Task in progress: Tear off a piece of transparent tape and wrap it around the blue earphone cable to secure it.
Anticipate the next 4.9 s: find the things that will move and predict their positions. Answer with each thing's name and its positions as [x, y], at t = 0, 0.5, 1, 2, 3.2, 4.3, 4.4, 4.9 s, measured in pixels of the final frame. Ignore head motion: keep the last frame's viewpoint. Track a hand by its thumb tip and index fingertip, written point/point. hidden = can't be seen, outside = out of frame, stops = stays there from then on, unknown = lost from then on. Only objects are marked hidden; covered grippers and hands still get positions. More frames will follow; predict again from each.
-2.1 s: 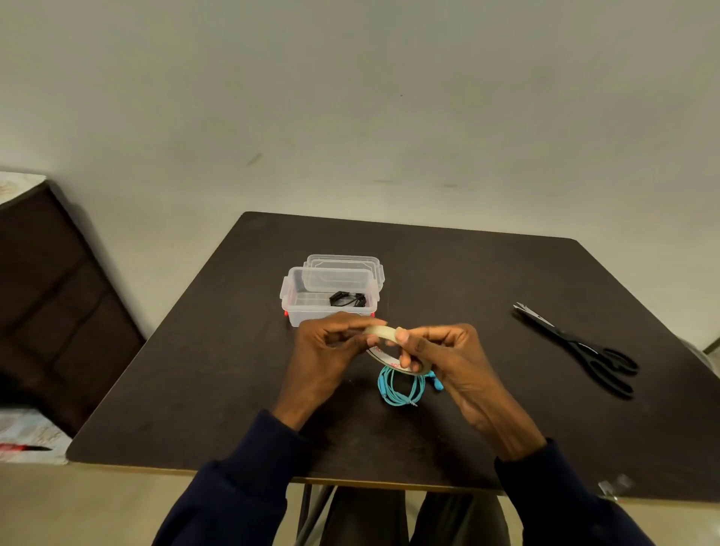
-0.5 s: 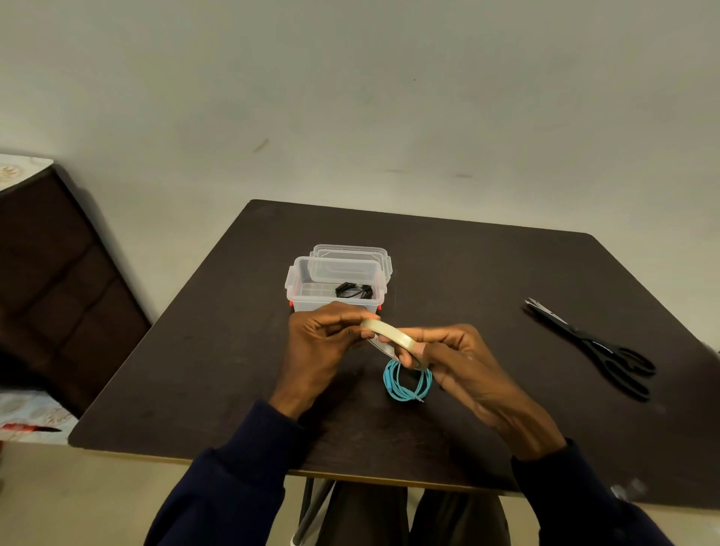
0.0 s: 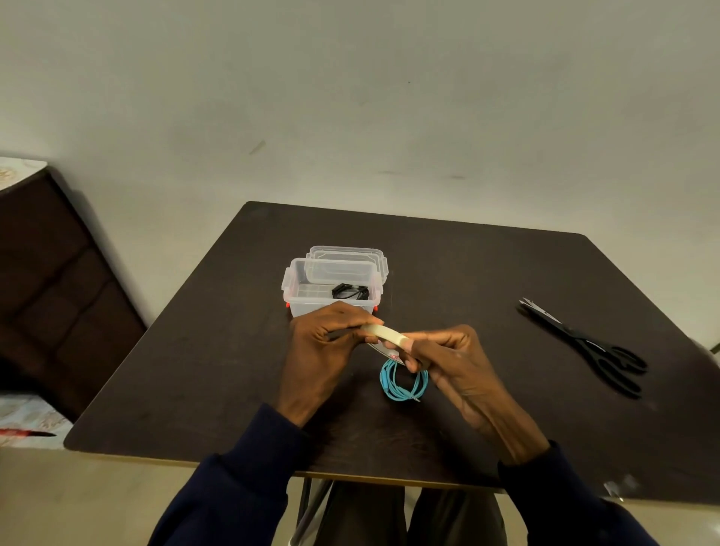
left hand: [373, 327]/[378, 315] [368, 325]/[370, 310] [369, 329]/[368, 312] [383, 334]/[389, 307] [399, 342]/[401, 323] [369, 331]/[375, 317] [367, 329]/[374, 317] [384, 334]/[384, 319]
right hand: [404, 345]/[394, 341] [409, 337]/[395, 333] [412, 332]/[401, 329] [408, 340]/[394, 331] [402, 341]/[395, 342] [420, 340]/[399, 332] [421, 340]/[400, 329] [406, 343]/[395, 334]

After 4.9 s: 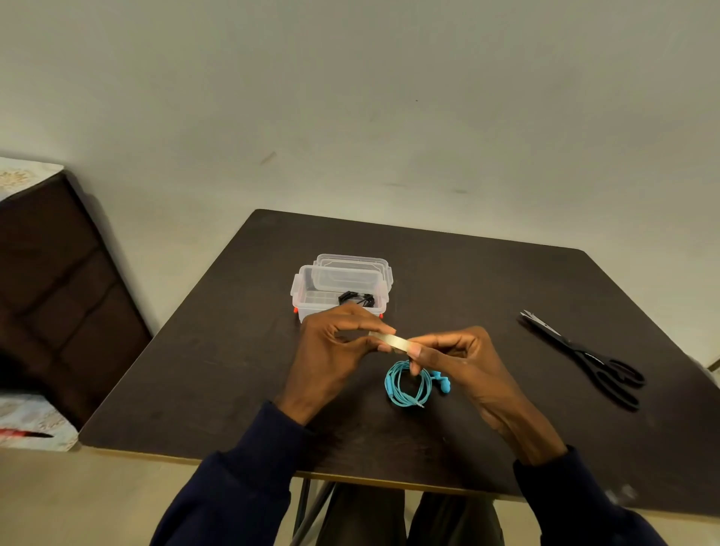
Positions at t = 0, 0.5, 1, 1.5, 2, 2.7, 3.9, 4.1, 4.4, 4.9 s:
roll of transparent tape: [395, 343] [400, 345] [397, 343] [397, 343] [399, 350] [400, 349] [402, 355] [405, 356] [405, 358] [399, 351]
left hand: [392, 339]/[392, 325] [383, 337]/[382, 319] [373, 331]/[374, 319] [395, 344]/[398, 321] [387, 342]/[390, 327] [375, 339]/[378, 327] [396, 348]/[397, 336] [392, 347]/[394, 333] [395, 348]/[397, 337] [388, 342]/[389, 330]
right hand: [412, 349]/[402, 340] [422, 351]/[401, 337] [427, 347]/[403, 335] [415, 349]/[403, 336] [414, 355]/[399, 343] [421, 353]/[398, 336] [408, 357]/[406, 359] [415, 362]/[405, 356] [411, 363]/[408, 364] [414, 354]/[404, 349]

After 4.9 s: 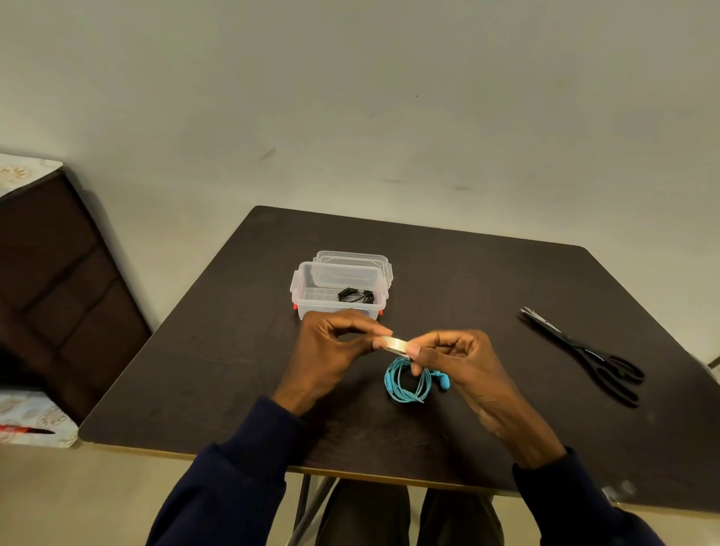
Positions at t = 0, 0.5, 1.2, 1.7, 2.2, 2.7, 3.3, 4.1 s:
roll of transparent tape: [398, 347] [401, 343] [400, 343] [402, 344] [403, 347] [405, 345] [401, 347] [408, 358]
left hand: [387, 338]/[388, 326] [385, 336]/[390, 317] [384, 337]/[385, 319] [378, 338]/[380, 322] [398, 345]/[402, 325] [386, 334]/[384, 317] [384, 339]/[387, 323] [393, 335]/[401, 341]
right hand: [413, 350]/[403, 345] [423, 345]/[411, 336] [426, 347]/[412, 339] [434, 351]/[415, 341] [422, 352]/[411, 346] [433, 350]/[417, 341] [425, 351]/[411, 351] [432, 343]/[425, 329]

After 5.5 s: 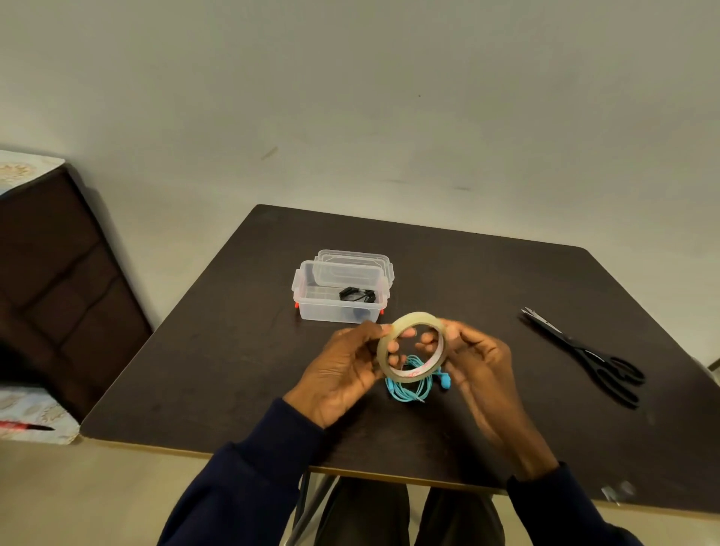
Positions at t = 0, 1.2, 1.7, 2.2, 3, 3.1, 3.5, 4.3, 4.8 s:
roll of transparent tape: [412, 347] [404, 369] [409, 375] [410, 372] [412, 375] [412, 374] [417, 372] [437, 381] [435, 392]
left hand: [396, 330]/[405, 329] [394, 351]/[403, 361] [400, 353]/[410, 367] [399, 355]/[404, 361] [401, 357]/[407, 370] [401, 357]/[406, 369] [401, 355]/[414, 358] [410, 347]/[417, 332] [409, 341]/[411, 345]
right hand: [448, 331]/[430, 322] [420, 342]/[410, 330] [428, 353]/[414, 343] [429, 345]/[416, 335] [431, 352]/[418, 341] [428, 352]/[419, 340] [434, 350]/[423, 337] [444, 343]/[427, 332] [433, 345]/[415, 343]

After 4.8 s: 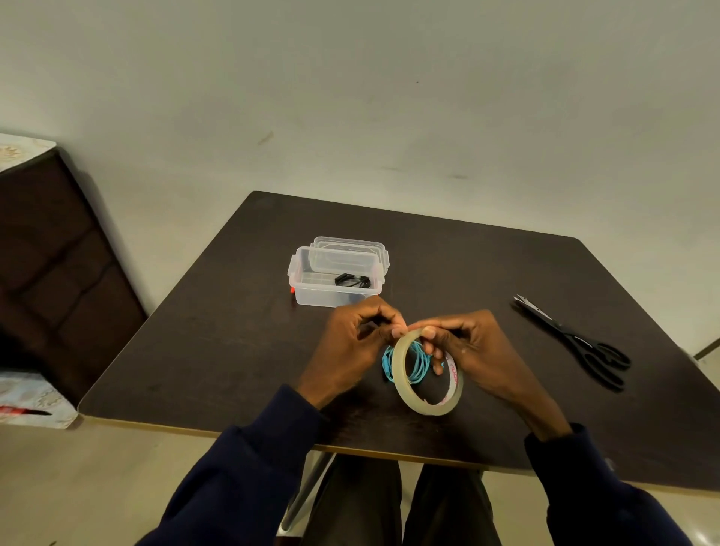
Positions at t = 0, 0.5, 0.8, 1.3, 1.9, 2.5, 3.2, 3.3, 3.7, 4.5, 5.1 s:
roll of transparent tape: [426, 371] [445, 351] [474, 346] [506, 341] [502, 343] [502, 334] [488, 318] [485, 315] [489, 315] [485, 322] [479, 320]
black scissors: [574, 341] [574, 341] [574, 341] [574, 341] [577, 341] [565, 335] [525, 337] [527, 329] [545, 314] [593, 330] [617, 349]
left hand: [402, 323]/[404, 327] [388, 314]/[388, 315] [426, 309]/[418, 302] [455, 294]/[447, 287] [443, 301]/[440, 290] [445, 285]/[442, 273] [448, 261]/[445, 253] [447, 260]/[446, 251] [459, 267]/[459, 247] [448, 266]/[453, 251] [447, 258]/[453, 252]
right hand: [425, 327]/[407, 325] [446, 319]/[433, 332] [461, 320]/[458, 343] [495, 323]/[492, 331] [605, 365]/[609, 357] [573, 358]/[579, 353] [511, 362]/[523, 336] [510, 358]/[524, 332] [506, 351]/[519, 304] [527, 350]/[533, 300] [525, 354]/[526, 310]

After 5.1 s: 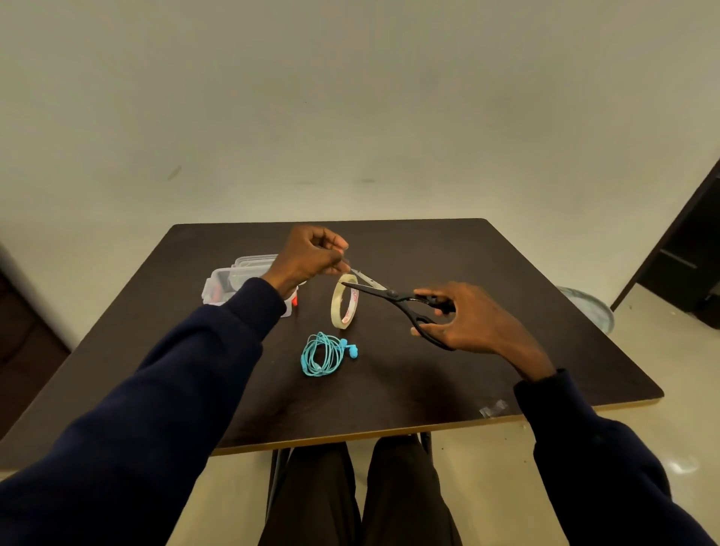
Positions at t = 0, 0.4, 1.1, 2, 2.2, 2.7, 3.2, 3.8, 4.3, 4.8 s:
roll of transparent tape: [344, 302] [340, 303] [346, 297] [346, 297] [346, 297] [397, 278] [441, 284] stops
black scissors: [402, 299] [373, 287] [372, 276] [441, 286] [425, 296] stops
piece of transparent tape: hidden hidden [332, 247] [305, 295] [300, 296] [297, 305] [308, 305] stops
left hand: [340, 255]/[344, 249] [344, 263]/[342, 251] [333, 247]/[327, 233] [301, 292]/[296, 281] [297, 295]/[297, 287] [296, 303]/[297, 302] [308, 299]/[309, 301] [307, 303]/[302, 303] [306, 302]/[305, 296] [300, 299]/[302, 297]
right hand: [413, 326]/[414, 288] [400, 311]/[394, 280] [414, 298]/[401, 278] [480, 313]/[483, 310] [451, 306]/[451, 299] [413, 296]/[402, 294] [380, 291]/[378, 284] [306, 313]/[308, 304] [307, 308]/[309, 307] [319, 310]/[310, 302]

